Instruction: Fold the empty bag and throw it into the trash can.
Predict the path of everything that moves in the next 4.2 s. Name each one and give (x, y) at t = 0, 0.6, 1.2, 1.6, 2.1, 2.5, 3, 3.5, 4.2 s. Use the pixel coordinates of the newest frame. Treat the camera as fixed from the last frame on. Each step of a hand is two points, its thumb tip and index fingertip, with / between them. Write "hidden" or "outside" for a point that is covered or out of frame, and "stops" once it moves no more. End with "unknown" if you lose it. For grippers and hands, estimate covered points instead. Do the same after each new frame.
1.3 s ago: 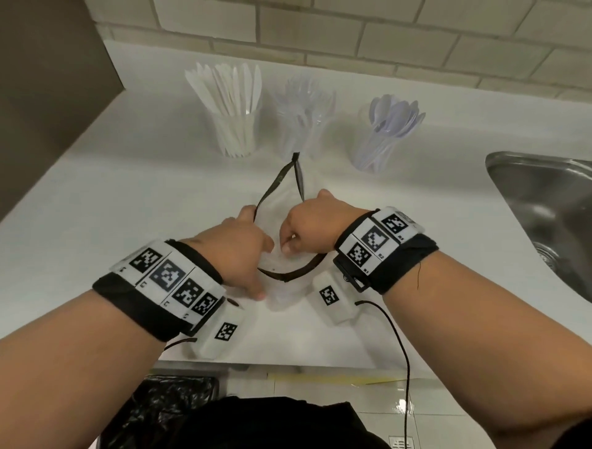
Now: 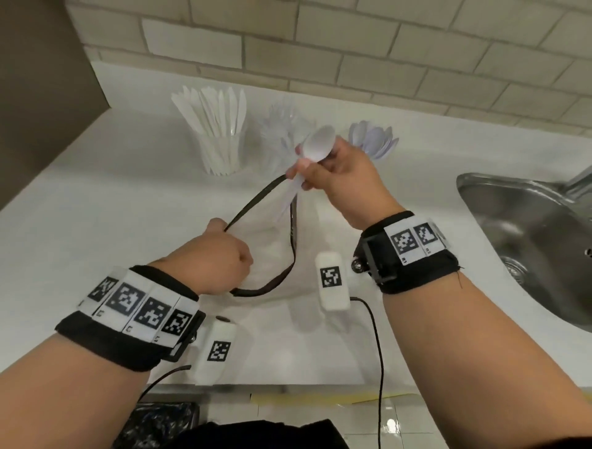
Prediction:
translucent plastic bag with black zipper: (273, 243) (279, 229) (277, 229) (276, 218) (256, 190) (271, 228) (263, 231) (251, 247) (232, 212)
pale lavender plastic spoon: (305, 167) (394, 116) hidden hidden hidden hidden hidden hidden hidden
left hand: (248, 260)/(254, 263) (240, 252)/(254, 247) (240, 251)/(253, 247) (226, 222)/(258, 222) (210, 216)/(213, 216) (183, 193)/(192, 217) (171, 191)/(137, 178) (263, 268)/(252, 242) (258, 252)/(244, 232)
right hand: (300, 163)/(300, 154) (397, 109)/(404, 89) (372, 147)/(367, 113) (303, 232)/(303, 165) (300, 194)/(303, 196) (328, 215)/(340, 187) (338, 227)/(345, 200) (276, 283)/(272, 210) (238, 206)/(243, 207)

